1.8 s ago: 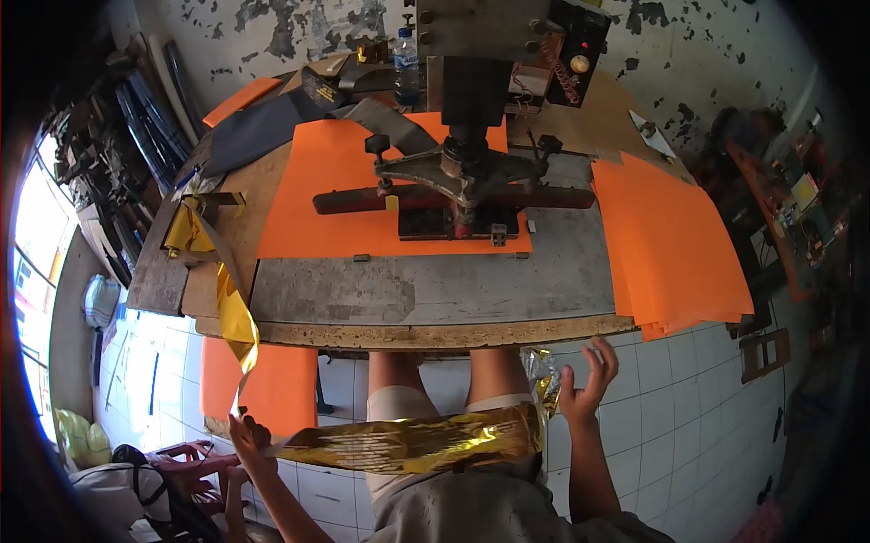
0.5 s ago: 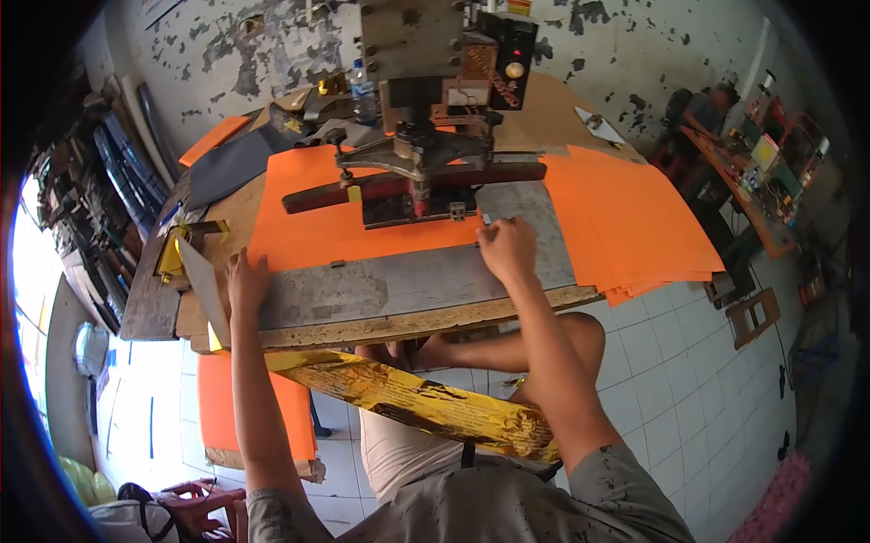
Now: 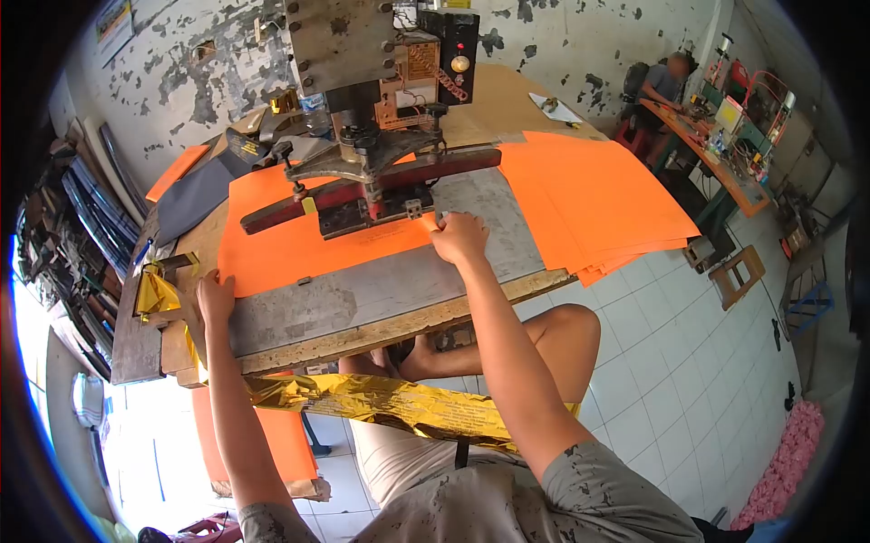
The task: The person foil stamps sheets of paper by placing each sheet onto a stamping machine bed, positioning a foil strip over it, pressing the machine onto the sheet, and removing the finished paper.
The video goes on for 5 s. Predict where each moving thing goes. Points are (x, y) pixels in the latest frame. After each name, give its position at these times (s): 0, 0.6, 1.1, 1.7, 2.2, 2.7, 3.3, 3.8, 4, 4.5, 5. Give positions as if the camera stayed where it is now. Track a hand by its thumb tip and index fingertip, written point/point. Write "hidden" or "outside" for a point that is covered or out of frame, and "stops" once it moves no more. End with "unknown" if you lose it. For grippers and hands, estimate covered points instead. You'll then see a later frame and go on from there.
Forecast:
orange paper sheet: (313, 238) (360, 284) (392, 315) (395, 319) (531, 306) (627, 179) (603, 192) stops
orange paper sheet: (272, 437) (272, 437) (272, 437) (272, 437) (272, 437) (272, 437) (272, 437) (240, 425) (243, 428) (241, 426) (195, 405)
left hand: (230, 279)/(212, 271) (244, 362)/(222, 330) (278, 409)/(249, 369) (266, 397)/(246, 368) (426, 445)/(401, 389) (587, 235)/(567, 202) (299, 443)/(281, 438) (294, 432)/(288, 430) (284, 432)/(285, 440) (222, 455)/(233, 459) (284, 508)/(266, 478)
right hand: (434, 234)/(445, 229) (507, 290)/(511, 272) (528, 321)/(521, 299) (524, 318)/(515, 283) (677, 285)/(672, 253) (690, 177)/(694, 158) (585, 226)/(597, 204) (494, 316)/(505, 279) (493, 316)/(505, 278) (490, 317)/(500, 286) (283, 521)/(241, 460)

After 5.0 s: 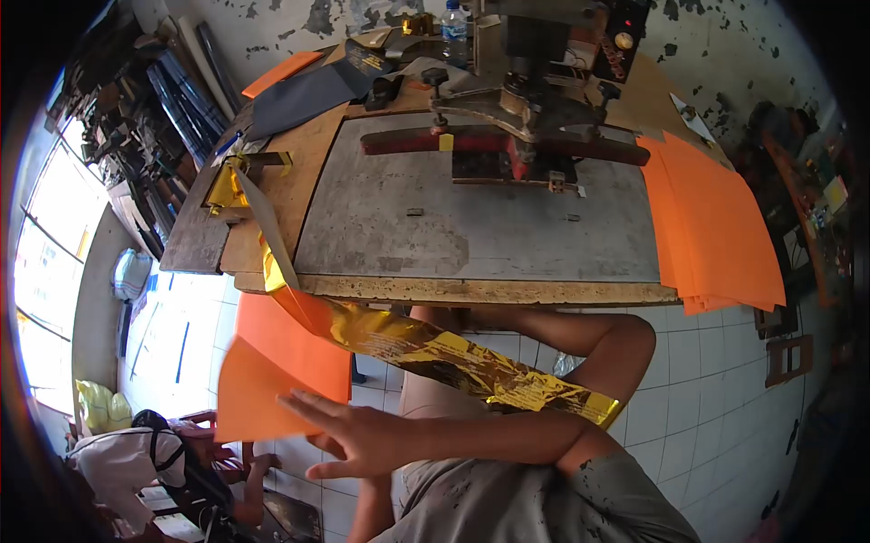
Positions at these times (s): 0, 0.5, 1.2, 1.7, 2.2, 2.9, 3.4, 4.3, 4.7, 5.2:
orange paper sheet: (279, 380) (460, 391) (527, 303) (562, 460) (536, 476) (499, 239) (435, 175) (431, 172) (442, 166) (440, 162)
left hand: (315, 449)/(304, 411) (265, 395)/(275, 371) (273, 271)/(275, 254) (280, 466)/(288, 461) (288, 436)/(291, 433) (345, 192)/(344, 189) (340, 119)/(338, 119) (338, 116)/(331, 111) (398, 225)/(388, 194) (417, 229)/(400, 204)
right hand: (315, 473)/(289, 396) (518, 315)/(475, 290) (661, 234)/(638, 224) (677, 446)/(661, 439) (670, 456)/(653, 445) (622, 210)/(616, 184) (580, 135)/(575, 119) (576, 124)/(571, 110) (588, 227)/(587, 199) (581, 235)/(585, 204)

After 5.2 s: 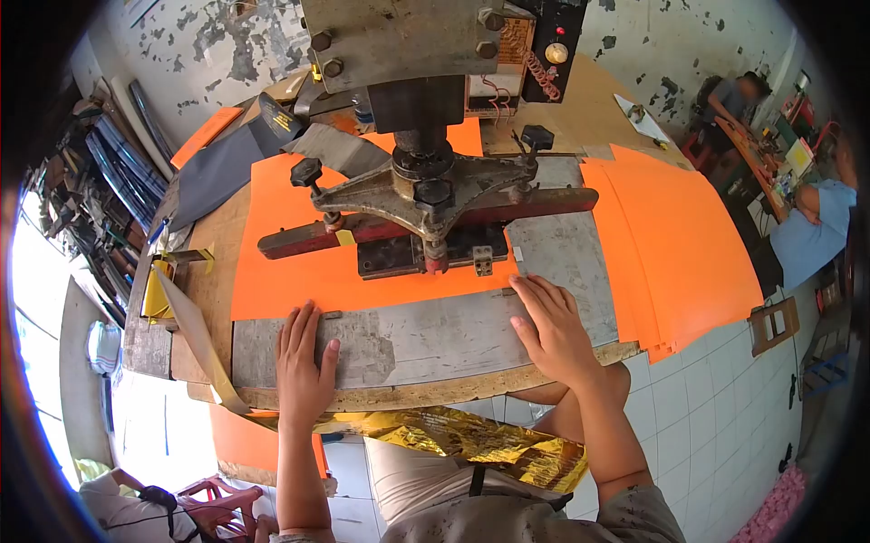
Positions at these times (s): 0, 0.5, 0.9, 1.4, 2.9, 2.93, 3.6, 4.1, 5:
gold foil strip: (421, 429) (421, 429) (421, 429) (421, 429) (421, 429) (421, 429) (421, 429) (348, 438) (378, 374)
left hand: (334, 342)/(313, 313) (333, 343)/(314, 311) (333, 344)/(314, 312) (337, 344)/(316, 309) (339, 343)/(316, 306) (339, 343)/(316, 306) (293, 380)/(276, 362) (270, 434)/(268, 419) (223, 405)/(220, 390)
right hand: (516, 321)/(519, 281) (521, 314)/(522, 276) (520, 315)/(523, 275) (521, 314)/(522, 270) (522, 310)/(521, 272) (521, 310)/(521, 272) (533, 350)/(533, 343) (491, 445)/(501, 439) (658, 441)/(664, 433)

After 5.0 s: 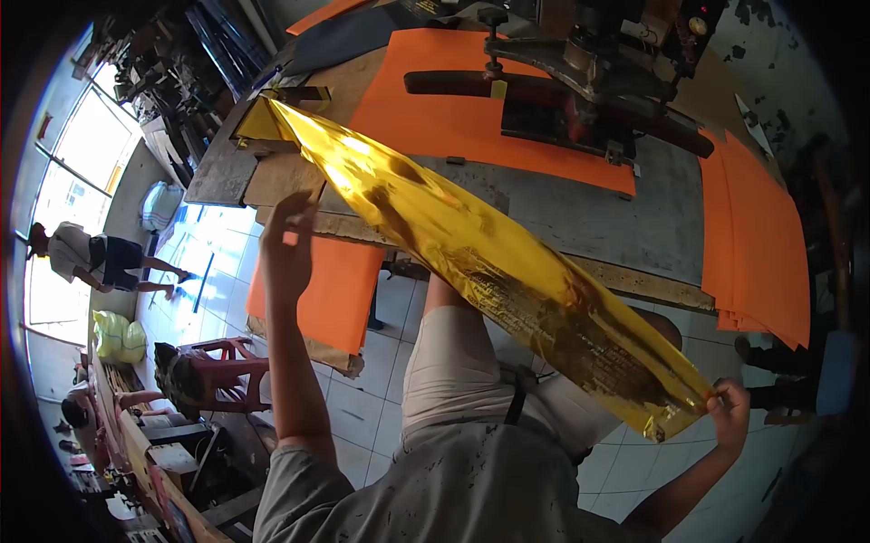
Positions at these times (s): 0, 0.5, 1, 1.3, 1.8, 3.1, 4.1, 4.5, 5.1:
gold foil strip: (469, 244) (492, 203) (520, 187) (517, 173) (524, 163) (504, 185) (508, 161) stops
left hand: (308, 209)/(309, 195) (393, 163)/(393, 139) (403, 160)/(400, 136) (409, 149)/(405, 120) (423, 144)/(407, 114) unknown
right hand: (711, 400)/(712, 402) (740, 309)/(742, 323) (737, 266)/(739, 277) (734, 231)/(742, 236) (726, 190)/(736, 194) (720, 183)/(730, 182) (675, 221)/(687, 206) (643, 239)/(660, 207) (623, 230)/(643, 201)

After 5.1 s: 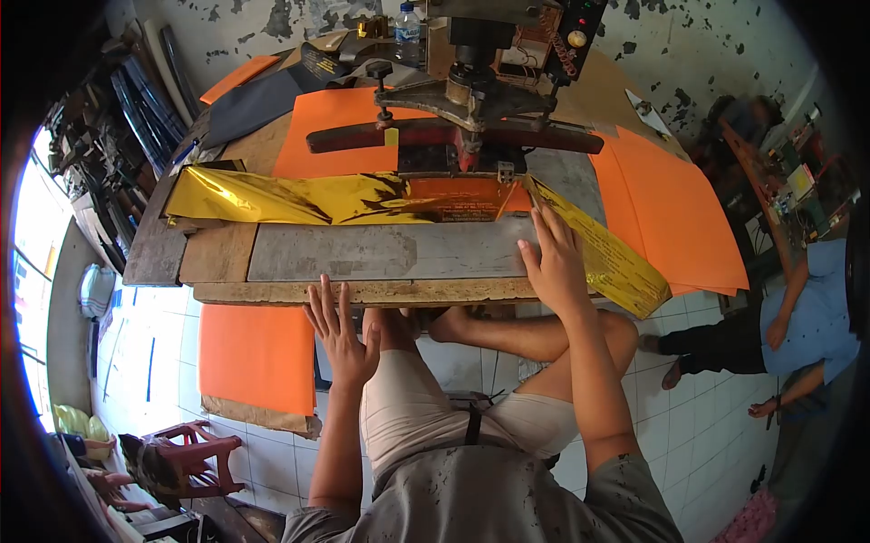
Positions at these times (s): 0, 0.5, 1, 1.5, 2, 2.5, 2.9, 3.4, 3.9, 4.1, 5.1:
gold foil strip: (408, 201) (403, 202) (419, 248) (406, 272) (390, 257) (381, 349) (308, 434) (310, 433) (339, 394) (369, 391) (369, 391)
left hand: (377, 320)/(342, 282) (441, 347)/(426, 305) (538, 344)/(534, 299) (527, 348)/(535, 346) (530, 348)/(546, 337) (356, 420)/(373, 361) (222, 414)/(253, 412) (201, 383)/(206, 371) (186, 380)/(172, 376) (229, 295)/(217, 281) (273, 172)/(258, 163)
right hand: (524, 243)/(538, 212) (543, 262)/(556, 229) (570, 358)/(579, 325) (577, 359)/(605, 319) (600, 330)/(606, 318) (616, 428)/(619, 413) (568, 445)/(567, 428) (520, 446)/(508, 429) (554, 342)/(554, 338) (563, 255)/(567, 250) (515, 189)/(529, 179)

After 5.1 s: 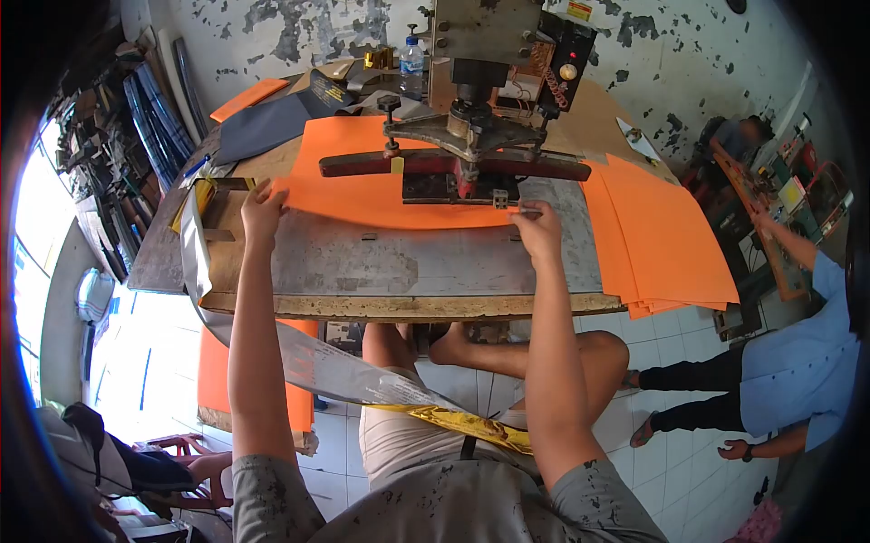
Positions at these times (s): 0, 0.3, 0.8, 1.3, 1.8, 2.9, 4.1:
orange paper sheet: (387, 193) (397, 224) (420, 296) (508, 305) (671, 240) (659, 234) (659, 234)
orange paper sheet: (222, 377) (222, 377) (222, 377) (222, 377) (222, 377) (245, 373) (297, 424)
left hand: (285, 191)/(270, 181) (264, 236)/(248, 219) (268, 368)/(250, 325) (387, 427)/(390, 396) (587, 333)/(589, 301) (291, 374)/(288, 371) (344, 446)/(327, 430)
right hand: (508, 213)/(522, 204) (533, 257)/(539, 243) (548, 357)/(545, 326) (659, 343)/(662, 315) (732, 257)/(739, 234) (527, 317)/(547, 284) (323, 398)/(302, 382)

